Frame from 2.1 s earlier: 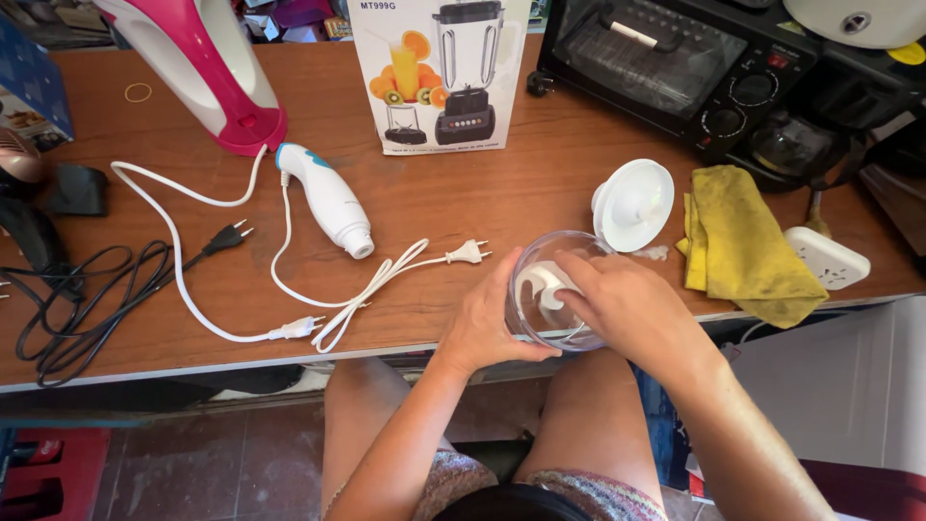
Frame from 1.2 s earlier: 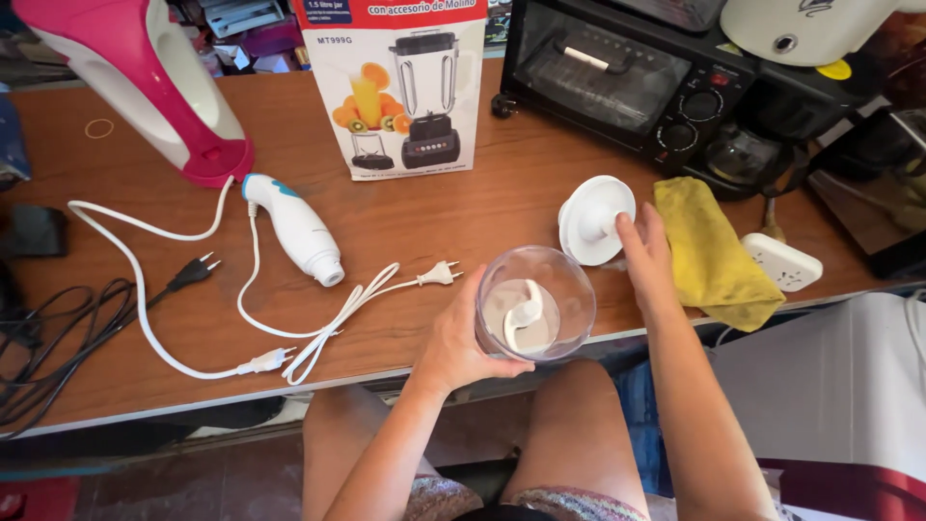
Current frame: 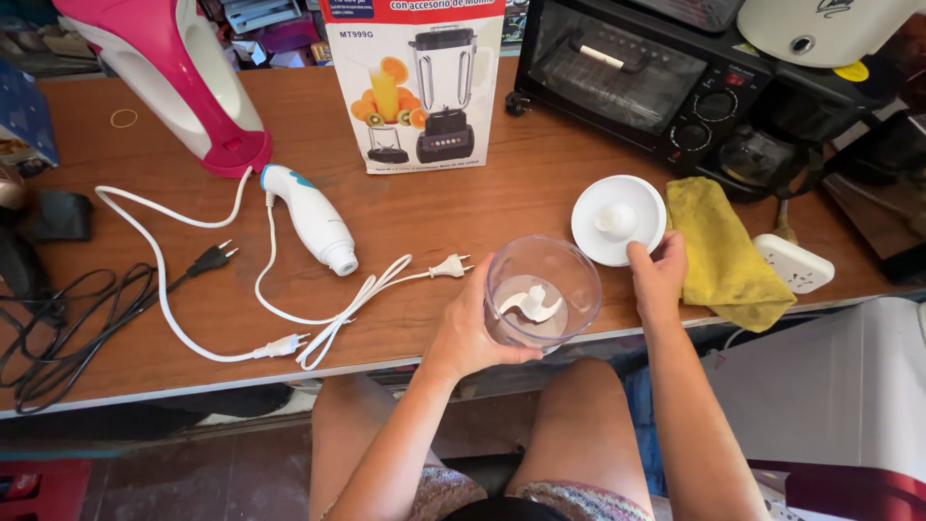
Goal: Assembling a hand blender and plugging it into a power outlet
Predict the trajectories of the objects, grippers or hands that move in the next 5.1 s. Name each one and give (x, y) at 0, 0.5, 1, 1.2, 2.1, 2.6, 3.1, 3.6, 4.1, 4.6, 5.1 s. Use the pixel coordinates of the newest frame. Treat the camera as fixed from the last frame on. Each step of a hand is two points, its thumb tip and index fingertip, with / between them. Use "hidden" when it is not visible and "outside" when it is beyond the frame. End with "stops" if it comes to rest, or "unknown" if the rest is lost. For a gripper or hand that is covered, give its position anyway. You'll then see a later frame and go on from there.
clear plastic chopper bowl: (541, 294) (543, 295) (537, 311) (534, 314) (539, 316) (534, 318) (539, 318) (557, 318) (569, 329) (573, 351) (569, 363)
white chopper blade: (532, 302) (534, 304) (528, 308) (534, 315) hidden hidden hidden (552, 322) (565, 325) (573, 346) (568, 352)
white chopper lid: (618, 220) (664, 227) (568, 273) (568, 273) (566, 278) (556, 286) (562, 285) (618, 289) (636, 306) (629, 330) (629, 342)
left hand: (536, 361)/(487, 252) (538, 362)/(488, 249) (551, 368)/(503, 249) (552, 367)/(504, 247) (547, 366)/(507, 257) (549, 365)/(507, 254) (548, 366)/(511, 253) (568, 383)/(525, 273) (568, 412)/(495, 292) (555, 431)/(532, 317) (533, 439)/(520, 318)
right hand: (631, 245)/(650, 243) (688, 243)/(715, 228) (573, 323)/(585, 291) (573, 319)/(584, 288) (585, 297)/(572, 278) (579, 300)/(557, 269) (569, 304)/(544, 263) (639, 314)/(633, 268) (655, 338)/(669, 296) (642, 363)/(656, 314) (643, 369)/(648, 310)

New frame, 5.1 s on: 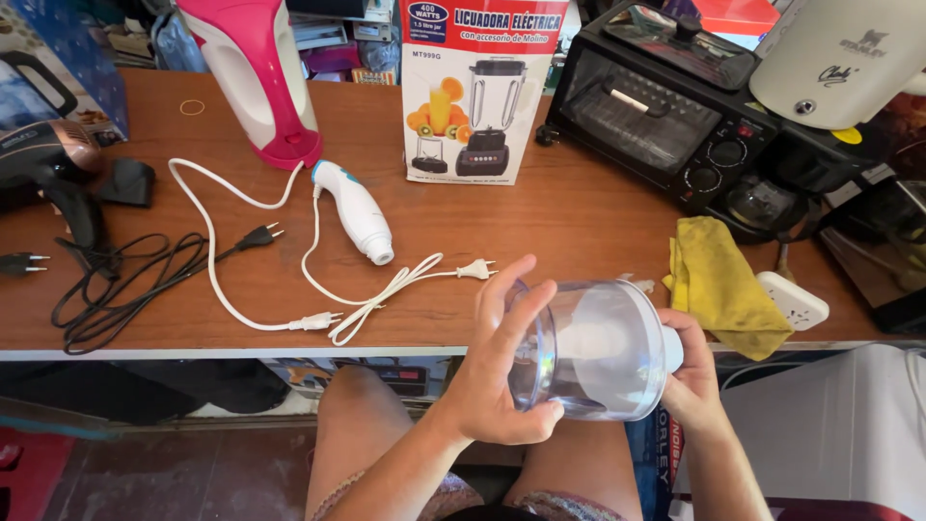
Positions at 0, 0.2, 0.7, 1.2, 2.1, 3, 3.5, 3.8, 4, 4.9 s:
clear plastic chopper bowl: (583, 352) (582, 353) (575, 355) (575, 365) (576, 368) (566, 359) (589, 394) (601, 381) (579, 369) (572, 321)
white chopper blade: (583, 342) (583, 343) (579, 346) (581, 355) (580, 361) (568, 352) (584, 386) (589, 376) (589, 362) hidden
white chopper lid: (634, 349) (634, 353) (624, 354) (621, 365) (617, 366) (613, 358) (598, 404) (656, 363) (650, 345) (590, 284)
left hand: (551, 404)/(554, 290) (551, 404)/(553, 294) (545, 406)/(551, 302) (542, 413)/(546, 312) (545, 423)/(553, 328) (537, 410)/(546, 307) (596, 472)/(624, 323) (551, 454)/(542, 304) (548, 442)/(519, 305) (515, 376)/(496, 310)
right hand: (647, 372)/(653, 320) (645, 371)/(653, 323) (659, 365)/(648, 324) (670, 357)/(636, 341) (650, 338)/(624, 349) (635, 386)/(633, 340) (640, 399)/(632, 360) (667, 360)/(653, 324) (671, 341)/(661, 303) (576, 282)/(594, 243)

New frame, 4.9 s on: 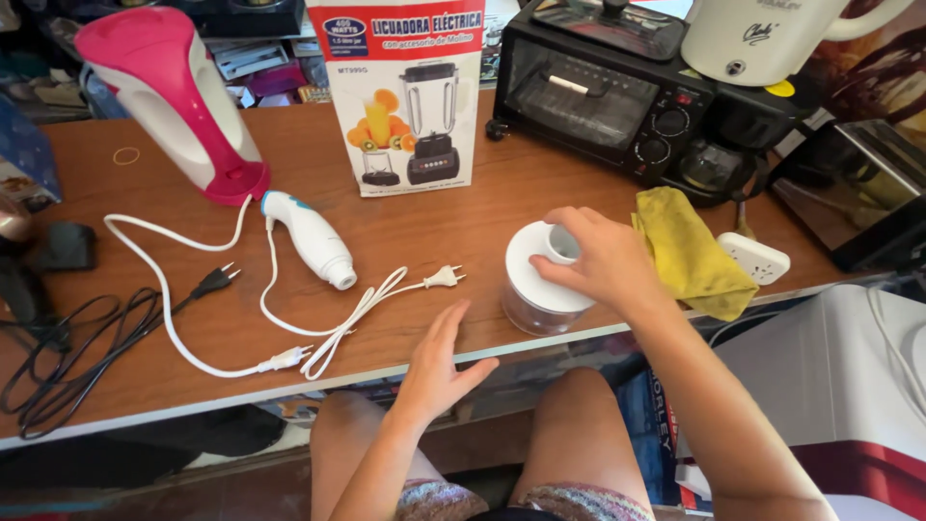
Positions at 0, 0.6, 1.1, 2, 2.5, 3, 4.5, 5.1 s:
clear plastic chopper bowl: (543, 301) (530, 281) stops
white chopper lid: (551, 262) (541, 239) stops
white and blue hand blender motor: (311, 239) (311, 239) (311, 239) (311, 239) (306, 243) (301, 233) (390, 260) (379, 255)
left hand: (495, 365)/(466, 303) (489, 362)/(461, 305) (504, 361)/(467, 296) (527, 303)/(463, 228) (333, 228)/(274, 227) (318, 236)/(282, 217) (410, 272)/(364, 243) (395, 264)/(352, 235)
right hand: (537, 263)/(548, 221) (626, 217)/(633, 178) (666, 279)/(641, 256) (604, 291)/(612, 265) (603, 290)/(609, 269) (602, 292)/(608, 271) (436, 325)/(432, 316) (513, 293)/(580, 241)

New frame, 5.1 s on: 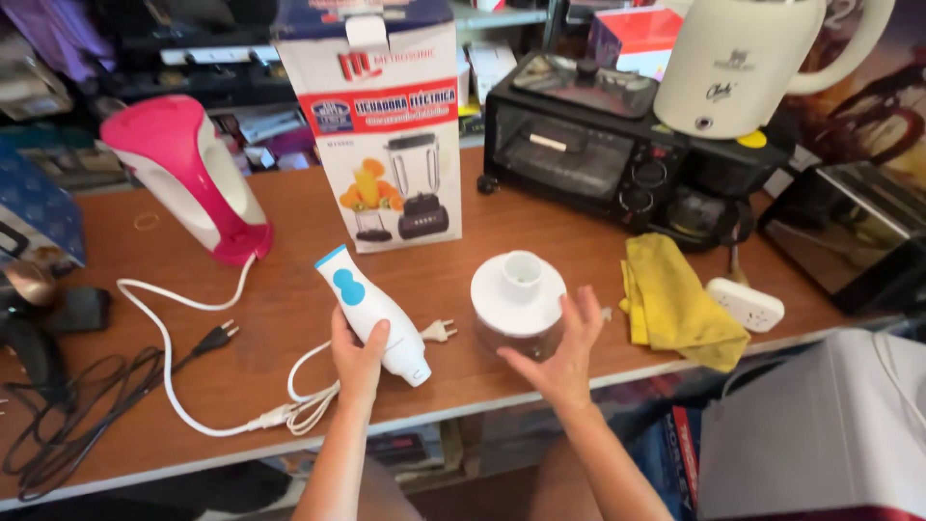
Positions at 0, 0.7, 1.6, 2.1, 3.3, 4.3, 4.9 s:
white chopper lid: (518, 289) (527, 295) (525, 302) (526, 301) (538, 305) (527, 306) (537, 312)
white and blue hand blender motor: (372, 314) (493, 177) (538, 199) (538, 204) (542, 198) (541, 210) (541, 209)
white blender cord with plug: (437, 331) (482, 306) (483, 308) hidden (477, 305) (478, 315) (471, 310)
left hand: (387, 323)/(346, 294) (517, 214)/(462, 146) (555, 254)/(523, 172) (561, 262)/(531, 189) (585, 227)/(532, 198) (562, 246)/(542, 196) (575, 244)/(526, 202)

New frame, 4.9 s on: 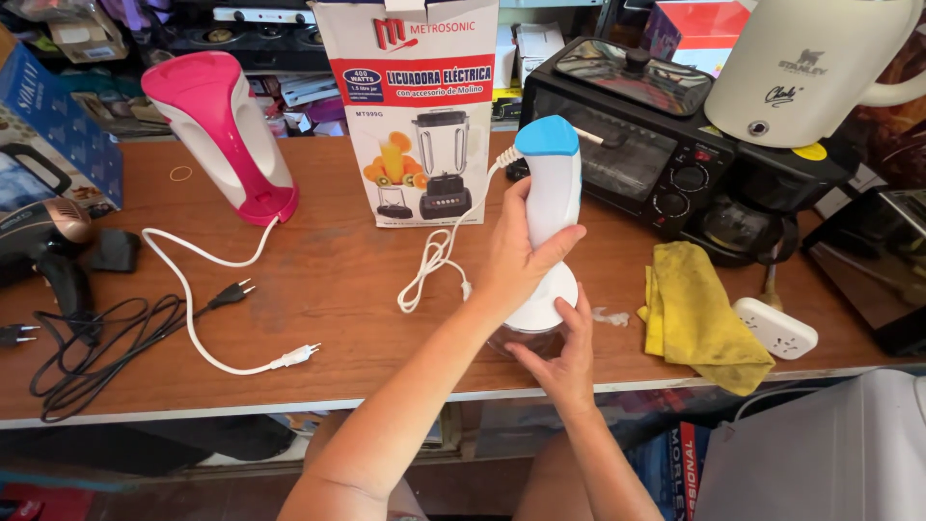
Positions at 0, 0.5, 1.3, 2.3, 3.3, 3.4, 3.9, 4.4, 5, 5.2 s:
clear plastic chopper bowl: (527, 333) (531, 330) (527, 340) (513, 335) (494, 308) (496, 307) (503, 312) (504, 328) stops
white chopper blade: hidden hidden hidden hidden (499, 308) (501, 307) hidden hidden (500, 329) (500, 329)
white chopper lid: (538, 301) (542, 300) (542, 306) (518, 299) (491, 267) (493, 266) (509, 281) (507, 291) stops
white and blue hand blender motor: (551, 191) (552, 191) (544, 210) (532, 198) (463, 159) (467, 158) (514, 174) (521, 197) stops
white blender cord with plug: (466, 289) (460, 297) (454, 290) (420, 263) (424, 305) (426, 304) (419, 258) (405, 248) (441, 255) (452, 226)
left hand: (581, 231)/(537, 182) (581, 232)/(534, 179) (545, 295)/(520, 253) (526, 285)/(513, 214) (503, 226)/(486, 203) (502, 226)/(484, 201) (530, 259)/(510, 217) (477, 258)/(465, 238) (435, 264)/(451, 259) (436, 239)/(464, 232)
right hand: (508, 346)/(558, 301) (508, 346)/(559, 301) (516, 368)/(582, 312) (511, 360)/(566, 303) (509, 363)/(561, 306) (508, 363)/(560, 306) (509, 363)/(562, 308) (514, 365)/(568, 309) (532, 356)/(576, 310) (561, 337)/(588, 302)

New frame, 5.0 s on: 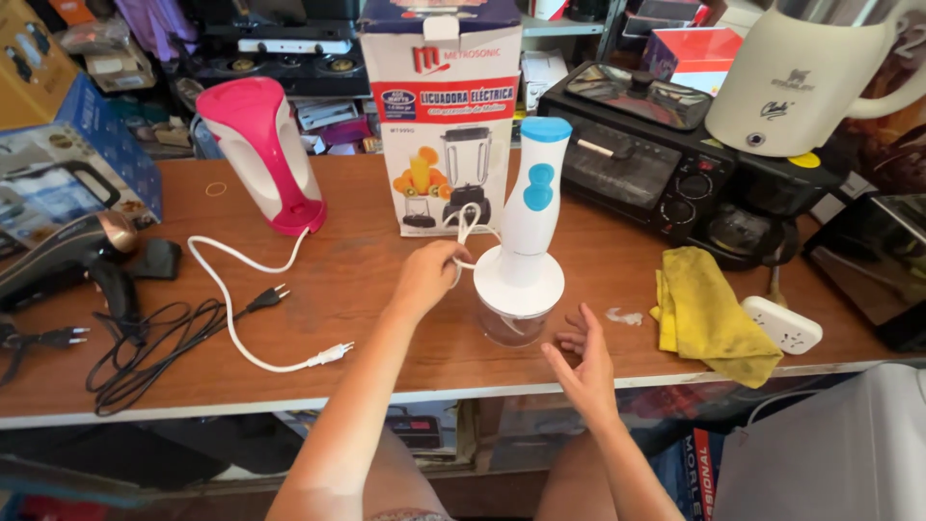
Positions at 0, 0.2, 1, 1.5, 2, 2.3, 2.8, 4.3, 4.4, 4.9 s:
white blender cord with plug: (460, 253) (472, 224) (578, 254) (668, 288) (653, 362) (624, 314) (625, 319) (665, 278) stops
yellow cloth: (710, 316) (710, 316) (710, 316) (710, 316) (710, 316) (710, 316) (648, 276) (582, 237) stops
white power strip: (783, 324) (783, 324) (783, 324) (783, 324) (783, 324) (783, 324) (783, 324) (696, 287) stops
left hand: (453, 264)/(468, 259) (455, 238)/(482, 231) (542, 251)/(544, 254) (496, 307)/(488, 301) (662, 383)/(643, 349) (630, 333)/(612, 329) (620, 332)/(624, 317) (668, 290)/(655, 275) (668, 291)/(655, 274) (670, 290)/(654, 283)
right hand: (545, 347)/(585, 304) (572, 329)/(596, 298) (569, 286)/(593, 256) (597, 296)/(620, 262) (591, 354)/(592, 338) (585, 361)/(578, 358) (636, 324)/(645, 291) (708, 285)/(703, 271) (708, 285)/(703, 272) (713, 279)/(700, 275)

